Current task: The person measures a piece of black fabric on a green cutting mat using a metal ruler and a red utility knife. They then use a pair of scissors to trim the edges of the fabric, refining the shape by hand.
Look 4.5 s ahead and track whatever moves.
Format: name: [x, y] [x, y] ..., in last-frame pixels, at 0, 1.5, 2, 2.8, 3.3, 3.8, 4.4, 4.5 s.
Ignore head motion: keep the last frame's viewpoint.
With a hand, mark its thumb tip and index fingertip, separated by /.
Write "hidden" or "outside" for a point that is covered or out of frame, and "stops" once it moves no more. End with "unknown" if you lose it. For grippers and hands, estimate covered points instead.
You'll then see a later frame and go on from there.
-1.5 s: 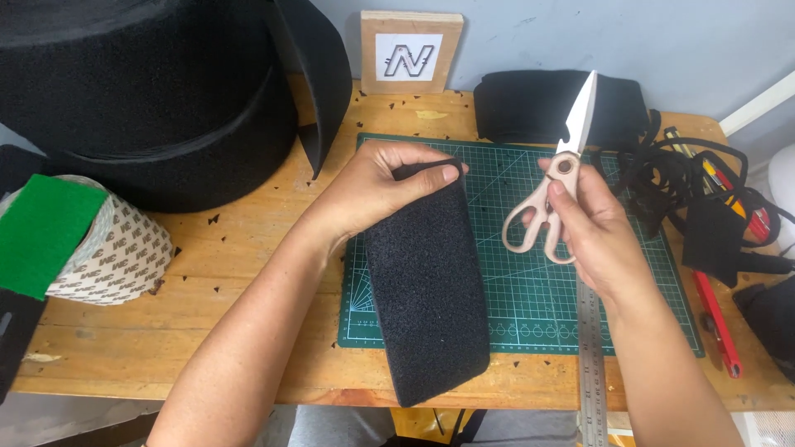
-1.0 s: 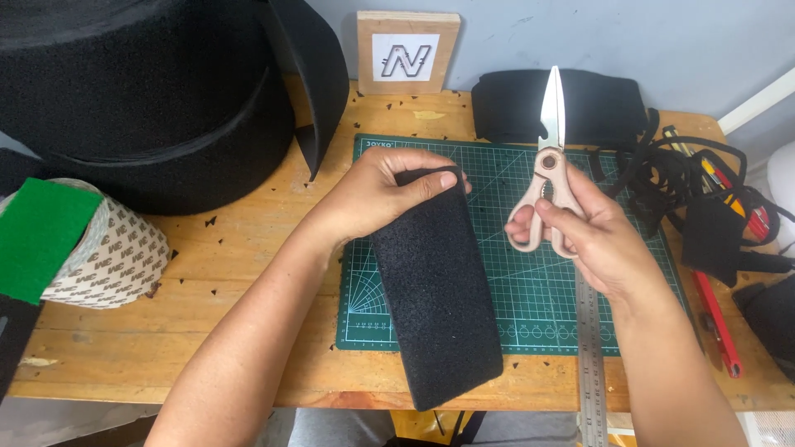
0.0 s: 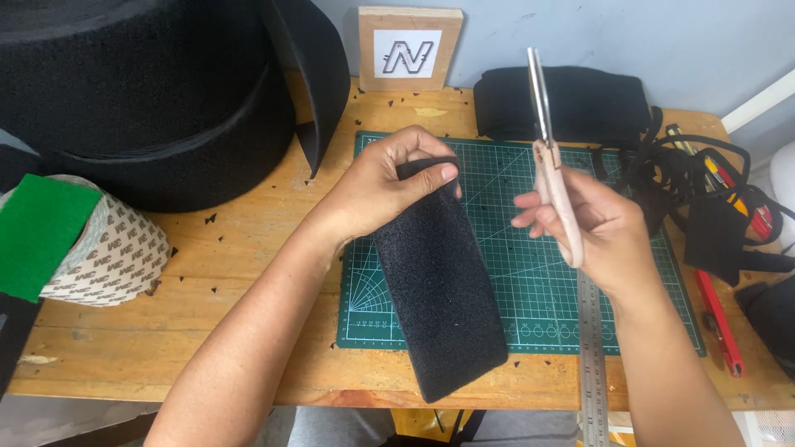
black rectangular fabric piece: [439, 278] [451, 292] [448, 294] [443, 294] stops
scissors with pale pink handles: [548, 161] [500, 204] [502, 205] [499, 208] [496, 210] [494, 212] [521, 187] [515, 193]
left hand: [455, 172]/[451, 167] [466, 194]/[478, 188] [460, 198]/[472, 184] [463, 201]/[475, 195] [465, 204]/[473, 201] [464, 207]/[472, 205] [468, 192]/[479, 188] [469, 194]/[480, 188]
right hand: [534, 218]/[535, 167] [498, 253]/[519, 187] [497, 256]/[521, 182] [500, 257]/[518, 189] [495, 258]/[513, 189] [490, 264]/[506, 194] [503, 241]/[513, 191] [495, 244]/[504, 195]

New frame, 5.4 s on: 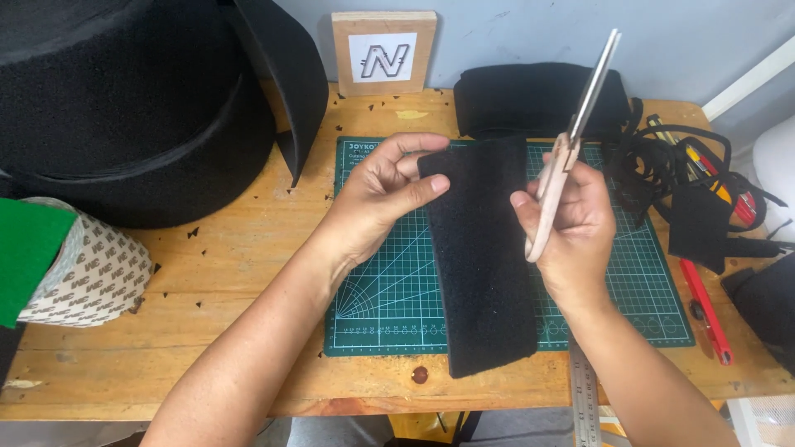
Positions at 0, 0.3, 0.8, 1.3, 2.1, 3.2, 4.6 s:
black rectangular fabric piece: [481, 251] [464, 275] [464, 289] [449, 264] [450, 276] [455, 285] [451, 292]
scissors with pale pink handles: [565, 151] [530, 182] [500, 196] [506, 177] [494, 200] [488, 203] [494, 198]
left hand: [443, 185]/[443, 141] [454, 186]/[451, 158] [450, 181]/[457, 173] [437, 161]/[443, 159] [445, 188]/[450, 177] [452, 196]/[453, 201] [457, 189]/[470, 171]
right hand: [512, 196]/[550, 165] [488, 218]/[525, 180] [468, 230]/[499, 189] [490, 215]/[518, 160] [501, 234]/[510, 179] [494, 236]/[502, 187] [474, 242]/[489, 191]

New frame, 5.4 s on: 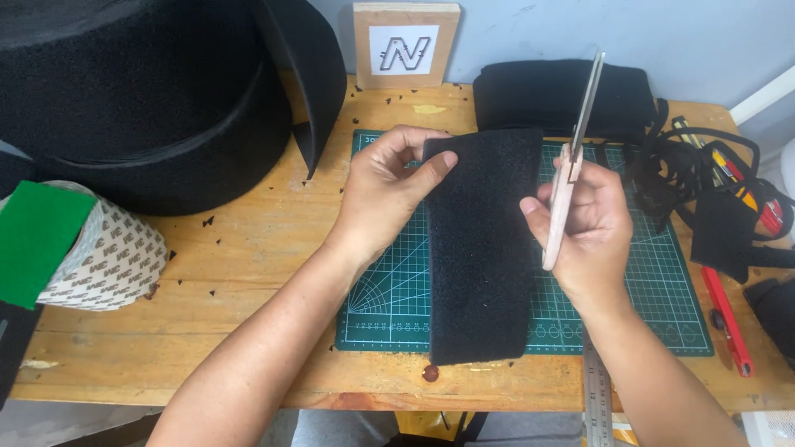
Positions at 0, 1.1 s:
black rectangular fabric piece: [481, 246] [417, 211]
scissors with pale pink handles: [570, 164] [509, 216]
left hand: [454, 156]/[449, 138] [383, 106]/[390, 91]
right hand: [519, 205]/[559, 166] [537, 258]/[533, 223]

